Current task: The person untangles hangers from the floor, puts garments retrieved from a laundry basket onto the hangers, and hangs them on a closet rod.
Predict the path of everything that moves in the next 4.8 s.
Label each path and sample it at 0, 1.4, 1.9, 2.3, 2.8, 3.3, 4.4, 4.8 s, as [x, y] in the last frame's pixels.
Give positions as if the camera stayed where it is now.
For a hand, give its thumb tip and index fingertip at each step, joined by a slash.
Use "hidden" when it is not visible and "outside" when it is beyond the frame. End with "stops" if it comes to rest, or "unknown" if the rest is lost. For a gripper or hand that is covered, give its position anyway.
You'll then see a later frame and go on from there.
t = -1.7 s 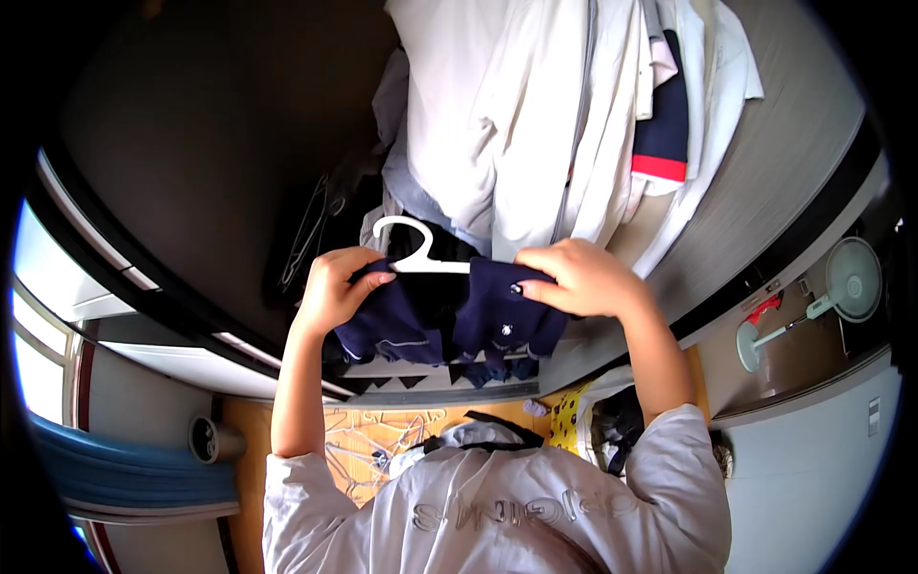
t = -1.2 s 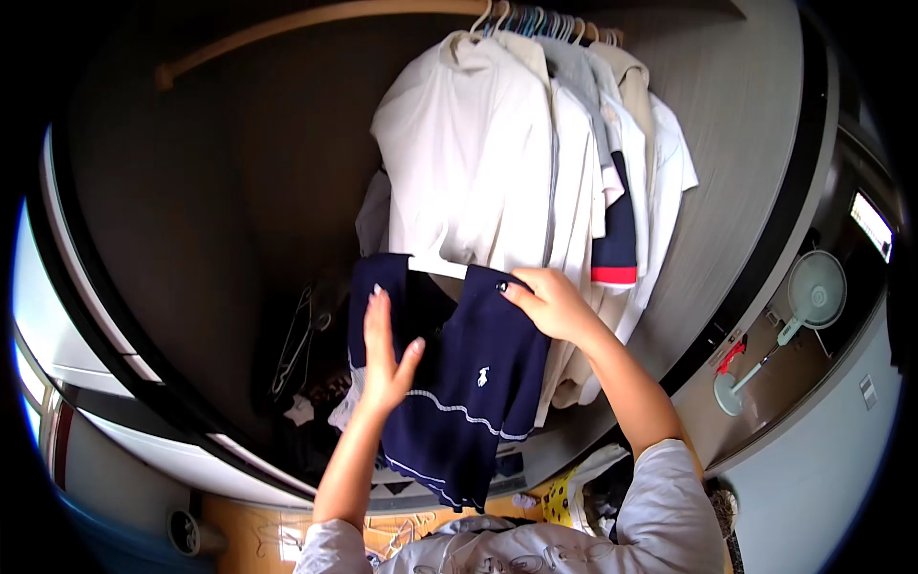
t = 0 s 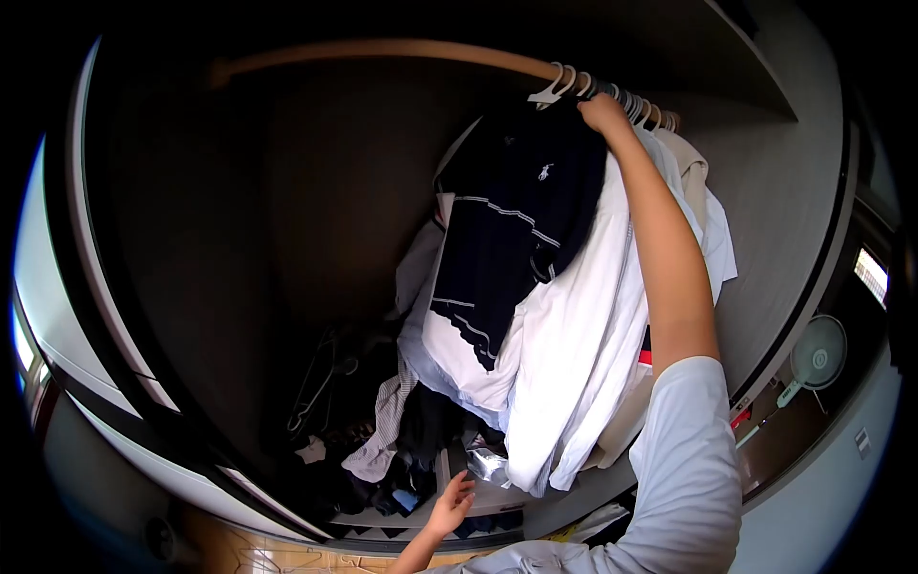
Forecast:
navy top with white trim: [514, 215] hidden hidden hidden hidden hidden [552, 379] [552, 379]
black garment: hidden [619, 539] [619, 539] [619, 541] [615, 544] [650, 560] [596, 541] [547, 537]
left hand: [472, 499]/[464, 474] [561, 554]/[565, 546] [634, 562]/[634, 557] [633, 572]/[630, 569] [635, 571]/[630, 570] [661, 538]/[664, 547] [569, 566]/[572, 562] [559, 536]/[544, 494]
right hand: [575, 102]/[588, 107] outside outside [638, 550]/[637, 558] [632, 554]/[628, 557] [689, 551]/[687, 553] [639, 529]/[637, 525] [586, 535]/[584, 530]

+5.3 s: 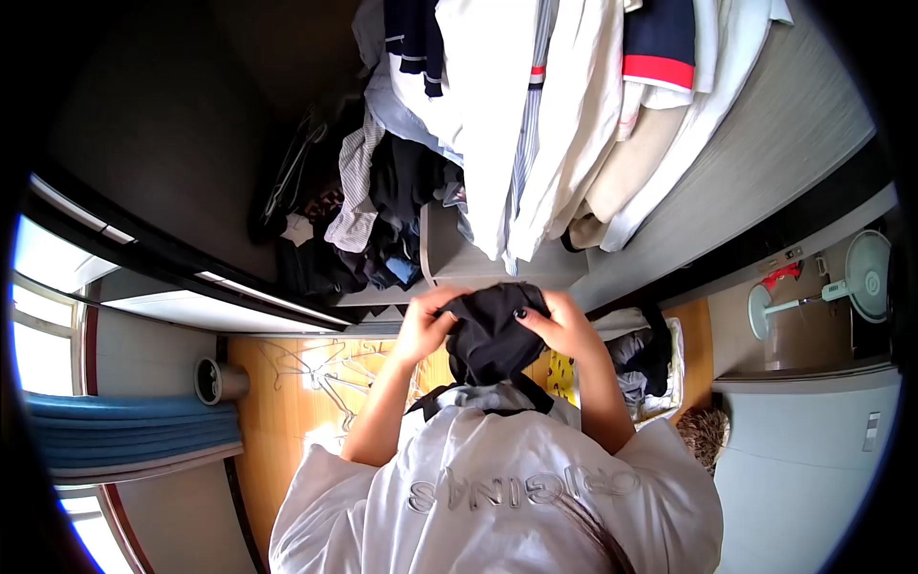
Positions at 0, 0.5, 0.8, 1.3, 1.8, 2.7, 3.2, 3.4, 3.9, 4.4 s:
black garment: [493, 330] [500, 276] [482, 251] [484, 230] [487, 222] [414, 325] [414, 313] [421, 268] [398, 186] [421, 184]
left hand: [459, 313]/[467, 297] [392, 312]/[402, 289] [344, 301]/[351, 289] [417, 315]/[406, 298] [482, 335]/[476, 297] [361, 295]/[382, 284] [332, 317]/[346, 301] [328, 310]/[352, 305] [393, 280]/[389, 266] [366, 245]/[370, 245]
right hand: [516, 314]/[516, 308] [576, 212]/[564, 207] [583, 167]/[564, 156] [523, 158]/[505, 138] [505, 157]/[483, 139] [457, 370]/[467, 310] [473, 271]/[458, 260] [459, 182]/[441, 172] [316, 84]/[305, 89] [374, 72]/[367, 72]

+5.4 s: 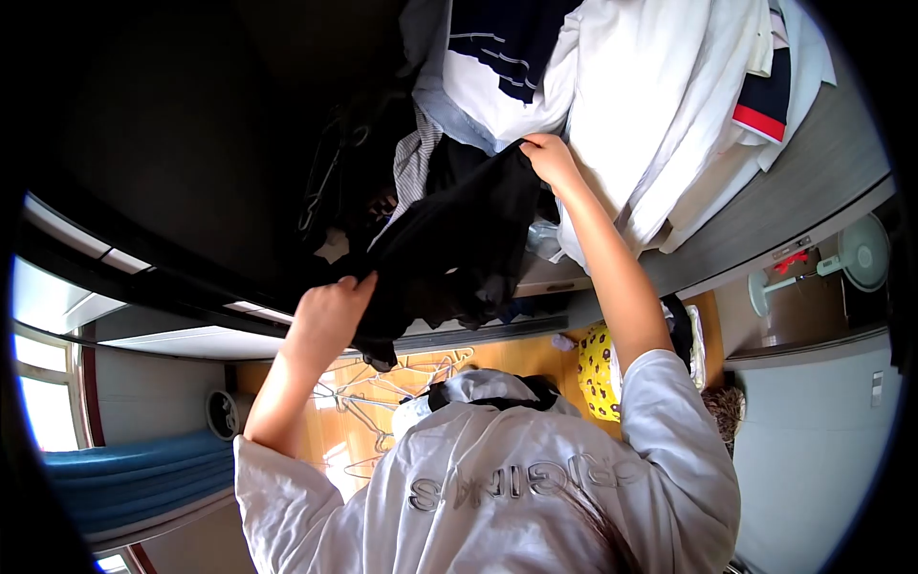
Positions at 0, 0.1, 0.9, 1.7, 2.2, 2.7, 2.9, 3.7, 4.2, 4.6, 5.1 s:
black garment: [452, 244] [449, 246] [428, 296] [445, 296] [457, 292] [468, 297] [474, 311] [479, 287] [455, 302] [462, 299] [488, 306]
left hand: [352, 302]/[369, 275] [340, 301]/[358, 276] [393, 242]/[412, 216] [321, 263]/[316, 262] [362, 252]/[371, 264] [484, 313]/[484, 296] [468, 313]/[475, 300] [320, 214]/[312, 206] [325, 213]/[317, 223] [303, 211]/[297, 217] [410, 303]/[414, 313]
right hand: [521, 144]/[519, 141] [525, 147]/[523, 144] [459, 349]/[463, 321] [551, 307]/[551, 280] [540, 252]/[532, 247] [484, 285]/[472, 286] [492, 283]/[483, 281] [497, 262]/[492, 266] [476, 268]/[471, 271] [482, 265]/[476, 268] [517, 264]/[512, 267]

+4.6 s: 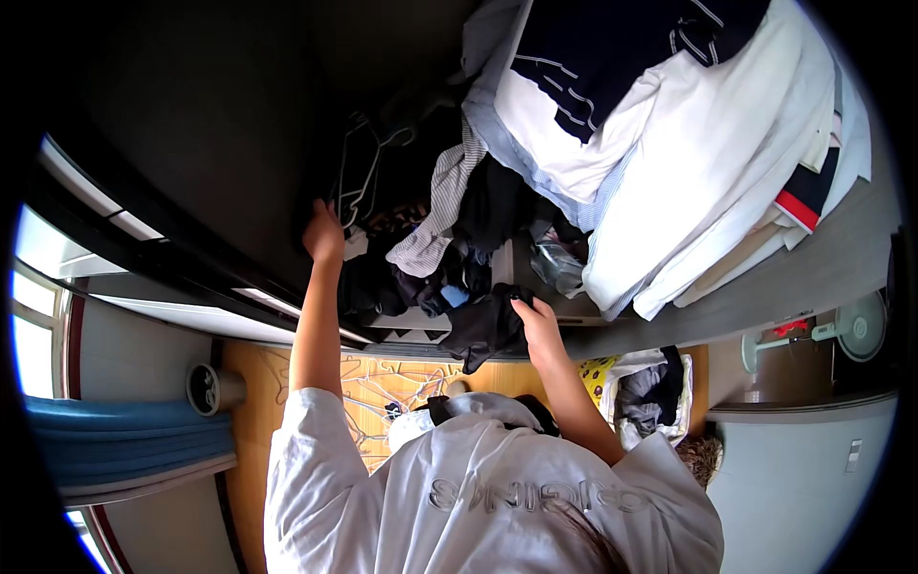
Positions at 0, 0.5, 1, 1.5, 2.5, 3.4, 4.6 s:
black garment: [488, 327] [512, 338] [519, 338] [531, 374] [537, 368] [523, 397] [509, 388]
purple hanger: hidden [500, 236] [631, 356] [643, 349] [556, 311] [518, 327] [456, 358]
left hand: [332, 205]/[324, 209] [439, 325]/[441, 335] [520, 379]/[515, 386] [540, 396]/[536, 400] [439, 369]/[432, 371] [443, 372]/[444, 338] [418, 386]/[402, 385]
right hand: [514, 297]/[507, 299] [548, 301]/[541, 303] [530, 331]/[517, 332] [543, 358]/[529, 362] [683, 296]/[637, 286] [611, 356]/[608, 352] [616, 295]/[612, 269]

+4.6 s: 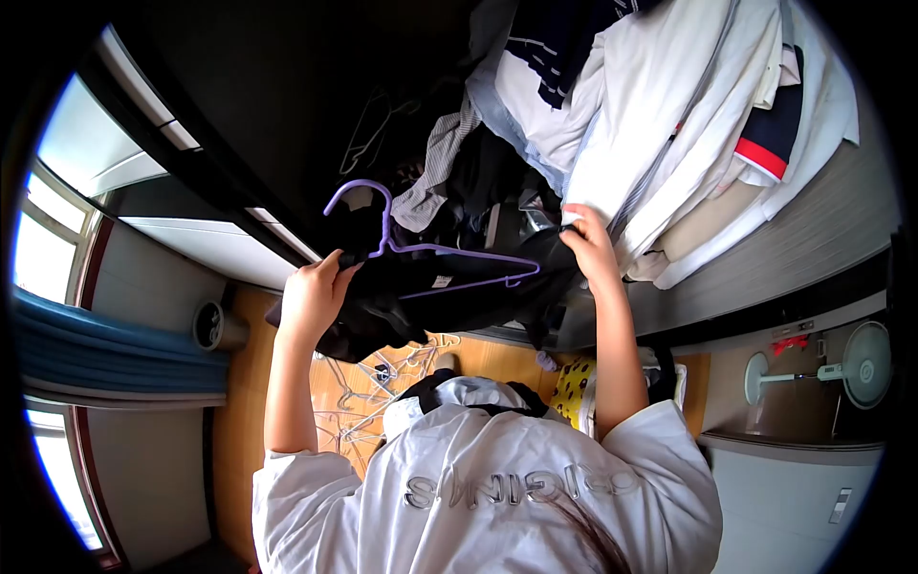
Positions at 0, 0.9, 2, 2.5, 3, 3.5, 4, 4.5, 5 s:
black garment: [438, 294] [458, 279] [434, 247] [448, 218] [472, 192] [475, 188] [482, 215] stops
purple hanger: [390, 251] [398, 266] [402, 179] [461, 145] [490, 104] [485, 112] [497, 156] [483, 173] [483, 173]
left hand: [353, 267]/[342, 265] [373, 292]/[370, 292] [384, 196]/[379, 182] [396, 175]/[370, 142] [479, 237]/[460, 225] [497, 188]/[491, 193] [497, 221]/[492, 229] [505, 209]/[490, 222] [481, 280]/[480, 288]
right hand: [564, 236]/[561, 211] [544, 217]/[538, 193] [507, 193]/[520, 185] [491, 169]/[498, 157] [511, 127]/[527, 128] [509, 126]/[512, 89] [484, 284]/[493, 280] [504, 251]/[507, 248] [525, 240]/[520, 237]

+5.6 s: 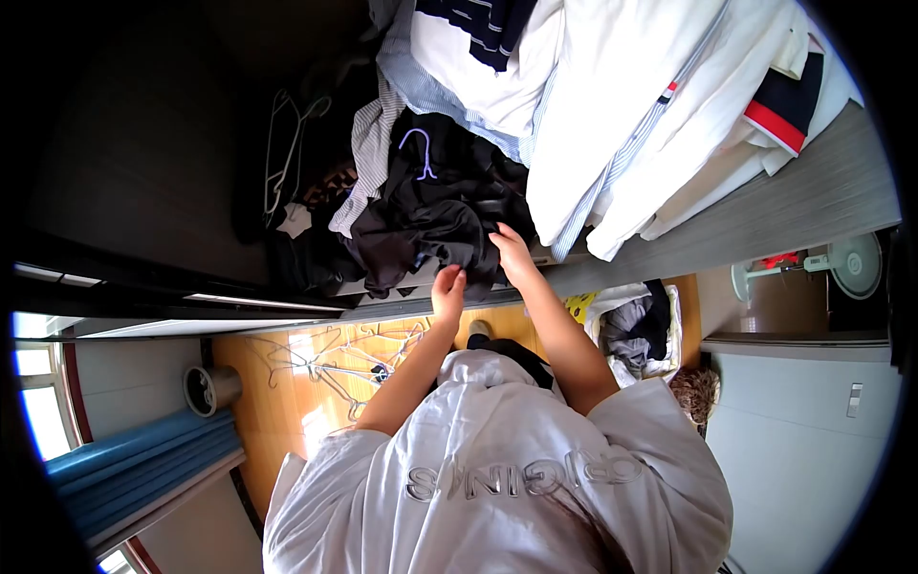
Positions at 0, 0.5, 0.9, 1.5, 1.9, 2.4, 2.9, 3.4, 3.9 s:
black garment: [435, 218] [439, 222] [440, 219] [443, 216] [445, 222] [464, 252] [458, 262] [407, 219] [411, 176]
purple hanger: [426, 169] [426, 169] [426, 169] [426, 169] [426, 169] [423, 245] [400, 215] [371, 175] [395, 99]
left hand: [462, 274]/[460, 268] [466, 251]/[469, 257] [461, 234]/[466, 253] [464, 230]/[465, 235] [484, 241]/[486, 251] [471, 231]/[474, 230] [455, 264]/[456, 263] [445, 245]/[437, 247] [436, 192]/[431, 202]
right hand: [490, 234]/[487, 224] [484, 237]/[485, 231] [492, 244]/[487, 229] [508, 249]/[504, 240] [509, 250]/[498, 246] [490, 253]/[499, 235] [499, 236]/[489, 239] [505, 179]/[491, 168] [452, 247]/[461, 235]

